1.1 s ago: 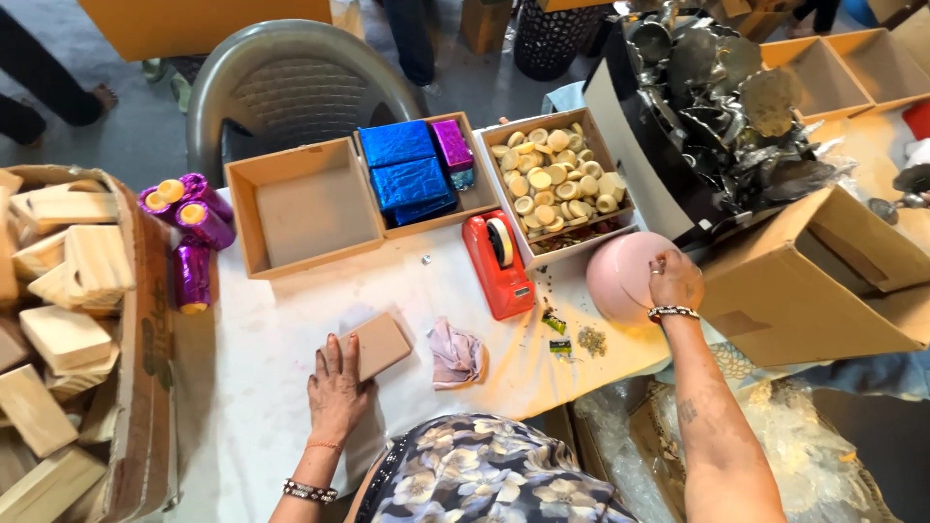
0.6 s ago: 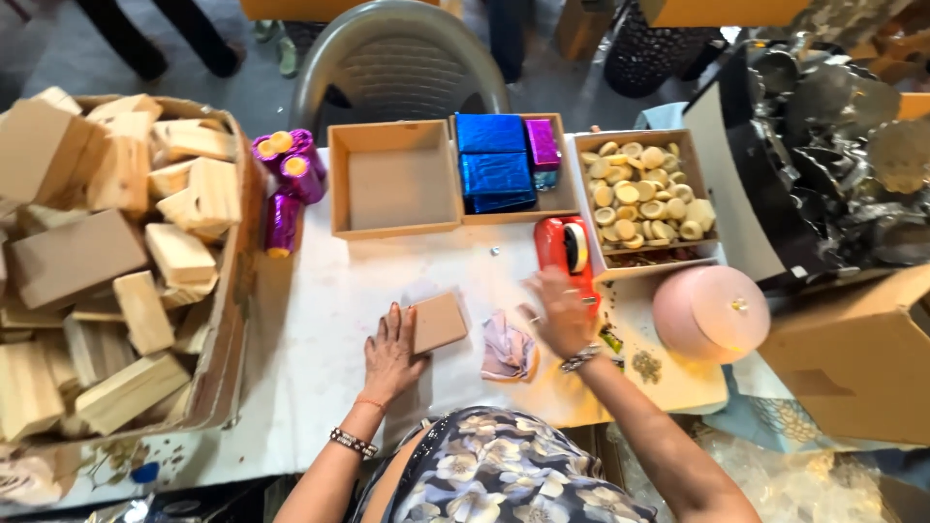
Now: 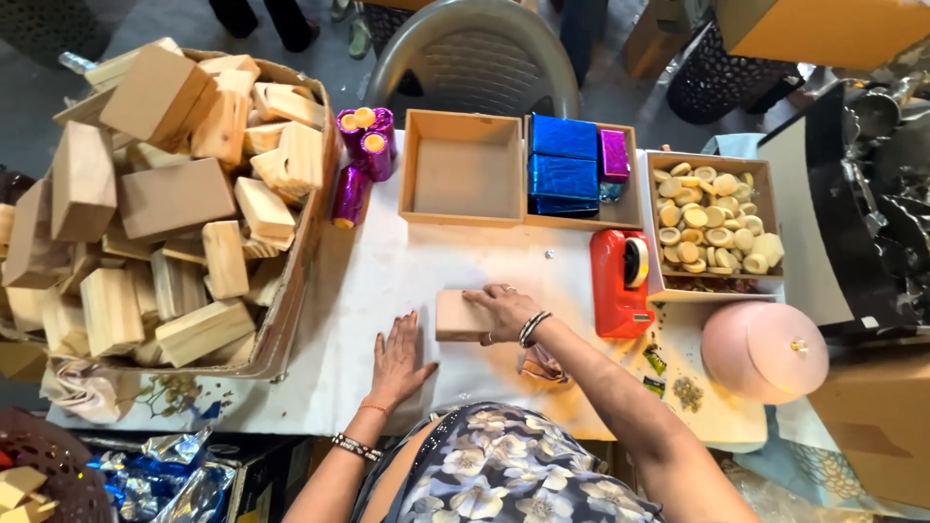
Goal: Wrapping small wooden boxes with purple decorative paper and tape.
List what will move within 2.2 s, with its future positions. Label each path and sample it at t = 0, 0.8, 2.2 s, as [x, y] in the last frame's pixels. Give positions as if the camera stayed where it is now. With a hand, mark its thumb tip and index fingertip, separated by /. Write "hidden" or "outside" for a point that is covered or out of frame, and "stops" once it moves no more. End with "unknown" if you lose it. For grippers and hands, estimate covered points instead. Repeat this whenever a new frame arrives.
flat tan wooden block: [465, 315] [468, 300] [463, 295]
left hand: [437, 366]/[412, 311] [452, 314]/[444, 282] [425, 359]/[414, 323]
right hand: [486, 343]/[466, 293] [486, 309]/[480, 288] [474, 324]/[474, 275]

